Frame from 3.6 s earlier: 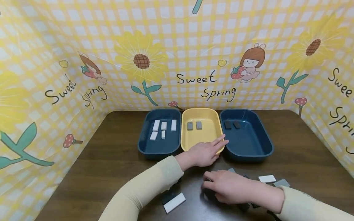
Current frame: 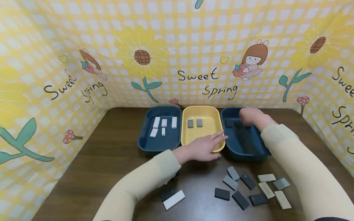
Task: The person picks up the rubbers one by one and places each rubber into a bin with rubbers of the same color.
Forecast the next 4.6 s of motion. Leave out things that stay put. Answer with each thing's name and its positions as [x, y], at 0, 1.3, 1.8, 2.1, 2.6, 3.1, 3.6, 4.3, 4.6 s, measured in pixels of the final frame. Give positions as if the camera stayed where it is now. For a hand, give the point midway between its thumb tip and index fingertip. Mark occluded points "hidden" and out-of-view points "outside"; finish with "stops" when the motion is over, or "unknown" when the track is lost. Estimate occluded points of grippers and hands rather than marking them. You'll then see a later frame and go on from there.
long white rubber: [174, 200] [174, 200] [174, 200] [174, 200] [175, 201] [182, 185] [188, 170] [183, 158] [175, 146]
right hand: [238, 121] [191, 171] [172, 194] [170, 198] [171, 195] [179, 184] [185, 170] [179, 159] [172, 147]

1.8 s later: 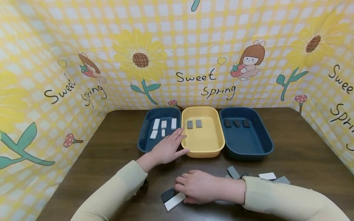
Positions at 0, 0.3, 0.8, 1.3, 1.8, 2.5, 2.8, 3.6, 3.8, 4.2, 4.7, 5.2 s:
long white rubber: [175, 201] [175, 201] [175, 202] [182, 185] [189, 170] [183, 159] [175, 147] [167, 133] [167, 134] hidden hidden hidden
right hand: [173, 195] [171, 199] [172, 196] [179, 184] [185, 171] [179, 160] [172, 148] [166, 135] [165, 136] [163, 136] [165, 138] [164, 135]

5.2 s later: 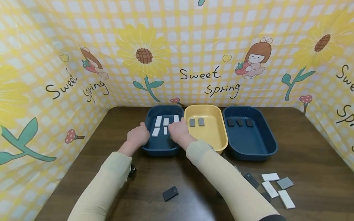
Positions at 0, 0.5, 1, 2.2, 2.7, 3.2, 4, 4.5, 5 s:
black rubber: [170, 193] [170, 193] [170, 193] hidden hidden [188, 176] [231, 129] [238, 129] [234, 131]
left hand: [138, 126] [138, 126] [138, 125] [138, 126] [138, 126] [140, 125] [196, 132] [218, 148] [221, 150]
right hand: [166, 133] [163, 132] [163, 160] [160, 197] [162, 196] [179, 176] [220, 128] [229, 128] [226, 131]

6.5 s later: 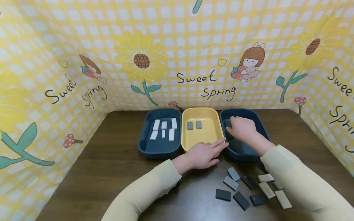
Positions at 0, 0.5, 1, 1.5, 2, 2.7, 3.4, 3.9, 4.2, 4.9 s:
grey rubber: [233, 174] [233, 174] [233, 174] [233, 174] [233, 174] [233, 174] [232, 171] [227, 152] [221, 137] [216, 126]
left hand: [217, 152] [218, 152] [218, 152] [217, 151] [190, 141] [181, 138] stops
right hand: [223, 128] [234, 134] [243, 148] [244, 160] [231, 172] [225, 174] [224, 172] [217, 153] [212, 139] [207, 126]

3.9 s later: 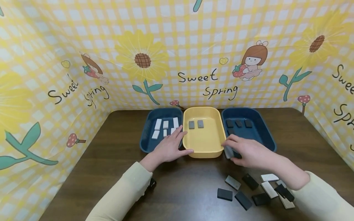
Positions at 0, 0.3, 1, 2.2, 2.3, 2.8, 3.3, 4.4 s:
grey rubber: [228, 152] [222, 137] [217, 125] [208, 125] stops
right hand: [219, 153] [213, 138] [209, 126] [204, 125] [204, 123] [204, 121] [205, 120] [218, 143]

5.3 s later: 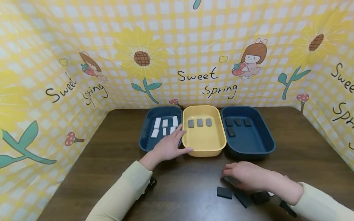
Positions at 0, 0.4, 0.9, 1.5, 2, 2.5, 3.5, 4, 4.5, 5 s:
grey rubber: [232, 180] [232, 181] [232, 181] [232, 181] [223, 172] [205, 146] [195, 130] [191, 133] stops
right hand: [222, 182] [222, 184] [222, 183] [221, 183] [211, 174] [195, 147] [190, 128] [186, 132] stops

